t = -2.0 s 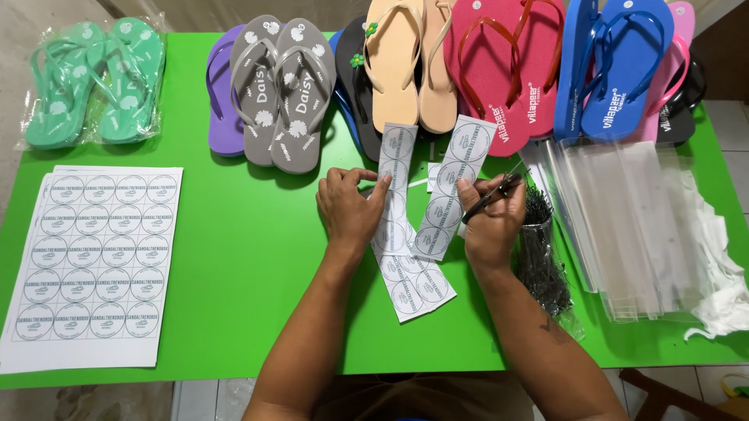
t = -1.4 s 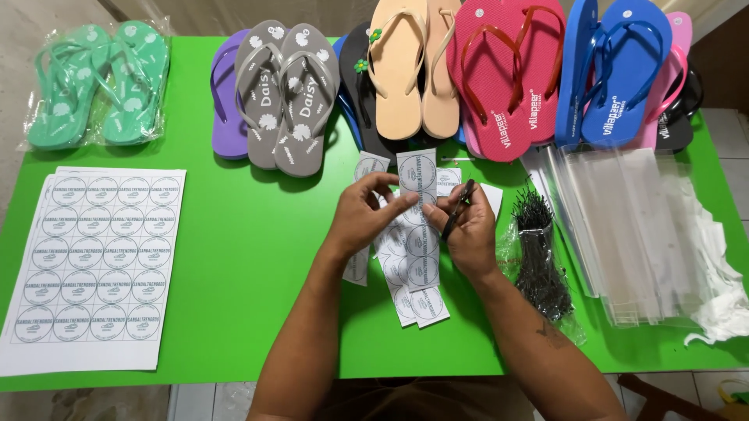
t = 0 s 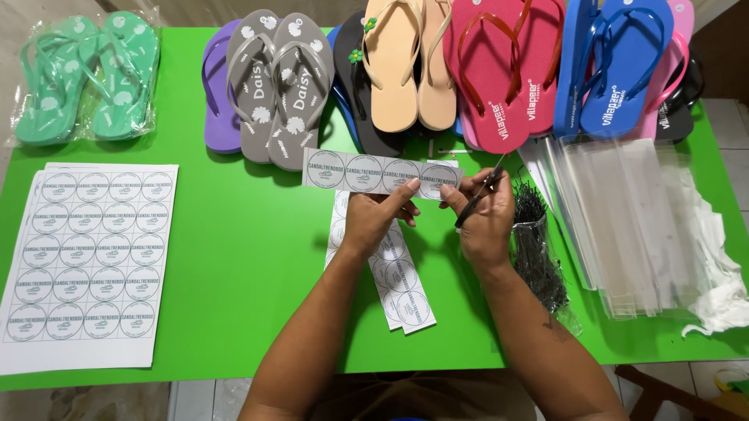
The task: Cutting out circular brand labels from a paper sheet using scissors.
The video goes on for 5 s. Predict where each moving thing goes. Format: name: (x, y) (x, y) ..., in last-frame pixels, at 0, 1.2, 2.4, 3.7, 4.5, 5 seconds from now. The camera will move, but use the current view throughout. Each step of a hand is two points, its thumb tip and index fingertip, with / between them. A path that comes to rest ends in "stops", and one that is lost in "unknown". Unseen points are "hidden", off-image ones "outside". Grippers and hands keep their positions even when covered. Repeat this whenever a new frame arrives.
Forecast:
black-handled scissors: (483, 191) (428, 217) (430, 219) (427, 216) stops
paper strip of round labels: (382, 175) (360, 170) stops
left hand: (416, 186)/(413, 198) (402, 176)/(401, 175) (409, 186)/(411, 182) (406, 184)/(407, 179) stops
right hand: (446, 186)/(475, 178) (409, 223)/(409, 242) (407, 220)/(411, 248) (404, 218)/(413, 251) stops

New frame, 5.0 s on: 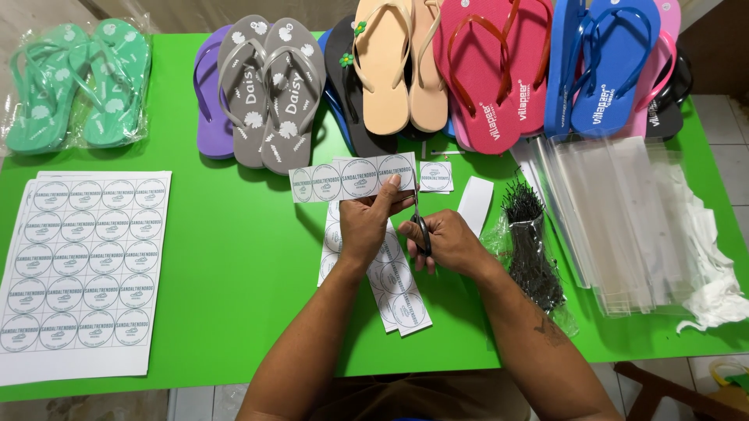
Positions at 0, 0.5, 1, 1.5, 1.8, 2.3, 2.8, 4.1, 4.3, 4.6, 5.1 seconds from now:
left hand: (397, 185)/(397, 179) (402, 182)/(398, 184) (405, 185)/(400, 187) (405, 185)/(400, 187) (404, 185)/(401, 187) (409, 188)/(404, 188) (406, 187)/(403, 188) (408, 195)/(404, 197) (407, 197)/(402, 198) (410, 191)/(409, 201) (409, 192)/(409, 201)

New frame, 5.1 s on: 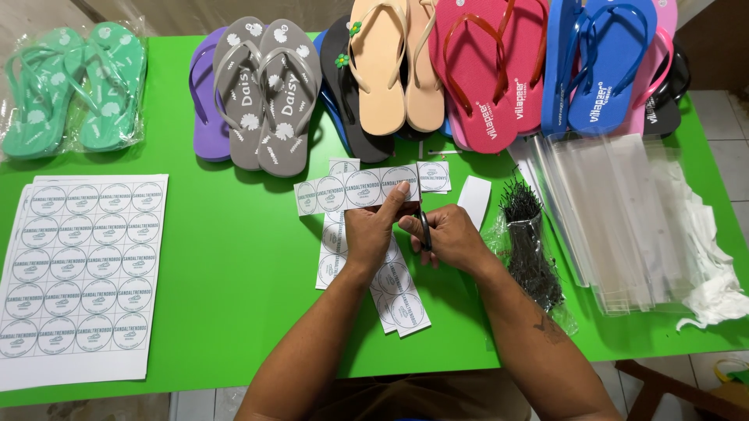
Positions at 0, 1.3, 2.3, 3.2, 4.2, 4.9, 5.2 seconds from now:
black-handled scissors: (423, 214) (536, 184) (531, 185) (526, 184) (523, 188) (475, 198) (476, 194)
paper strip of round labels: (357, 189) (490, 122) (479, 127) (471, 127) (468, 136) (376, 184) (377, 186)
paper strip of round labels: (335, 225) (335, 225) (335, 225) (335, 225) (349, 216) (339, 232) (339, 232)
single square-cut label: (434, 177) (434, 177) (440, 182) (449, 182) (290, 215) stops
left hand: (406, 193)/(406, 202) (431, 191)/(419, 171) (430, 187)/(433, 159) (430, 183)/(440, 171) (389, 265)/(375, 226) (395, 184)/(397, 191) (407, 194)/(406, 198)
right hand: (398, 218)/(416, 251) (520, 160)/(545, 176) (513, 161)/(537, 176) (505, 160)/(529, 174) (498, 161)/(526, 174) (438, 189)/(468, 181) (441, 186)/(469, 175)

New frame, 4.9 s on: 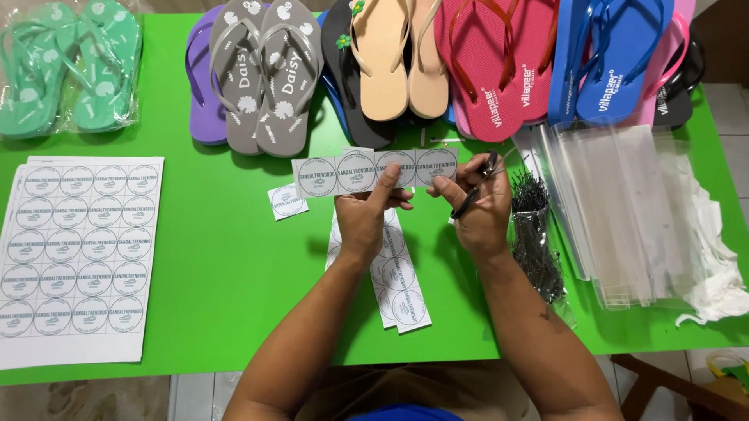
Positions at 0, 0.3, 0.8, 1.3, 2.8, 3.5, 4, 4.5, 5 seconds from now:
black-handled scissors: (477, 187) (479, 182) (416, 220) (421, 214) (422, 213) stops
paper strip of round labels: (376, 171) (377, 172) (346, 160) (373, 169) (377, 170) (374, 169) stops
left hand: (396, 170)/(397, 178) (407, 181)/(406, 185) (380, 168)/(379, 168) (405, 184)/(400, 178) (408, 179)/(405, 176) (405, 180)/(399, 173) stops
right hand: (440, 177)/(470, 169) (443, 173)/(471, 163) (396, 235)/(411, 258) (398, 226)/(411, 244) (398, 217)/(410, 248) stops

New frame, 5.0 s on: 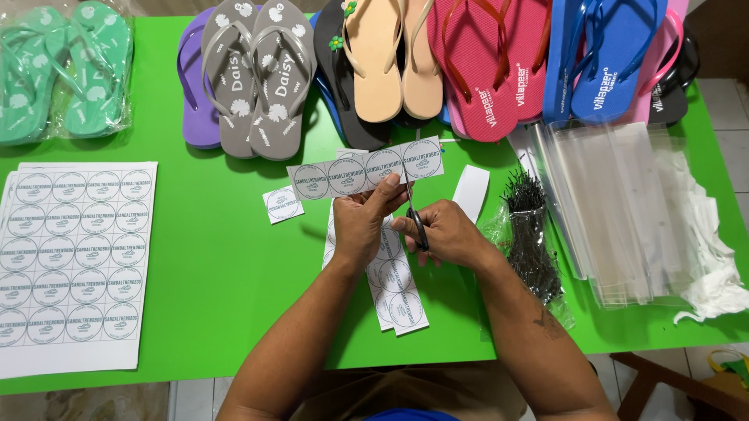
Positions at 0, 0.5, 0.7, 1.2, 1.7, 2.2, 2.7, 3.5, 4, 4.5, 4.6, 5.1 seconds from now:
left hand: (396, 179)/(391, 173) (392, 176)/(386, 175) (394, 177)/(388, 175) (396, 180)/(391, 179) (396, 178)/(392, 178) (402, 182)/(396, 182) (401, 183)/(397, 183) (401, 183)/(396, 182) (402, 192)/(396, 188) stops

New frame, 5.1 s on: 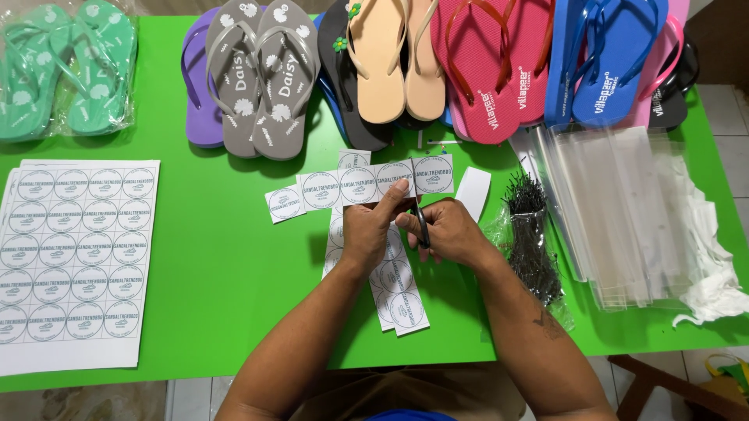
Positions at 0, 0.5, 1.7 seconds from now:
black-handled scissors: (419, 209) (418, 209) (471, 190)
left hand: (405, 194)/(402, 191) (414, 199)/(408, 197) (422, 196)/(414, 195)
right hand: (393, 217)/(411, 246) (393, 215)/(411, 247) (417, 183)/(437, 166)

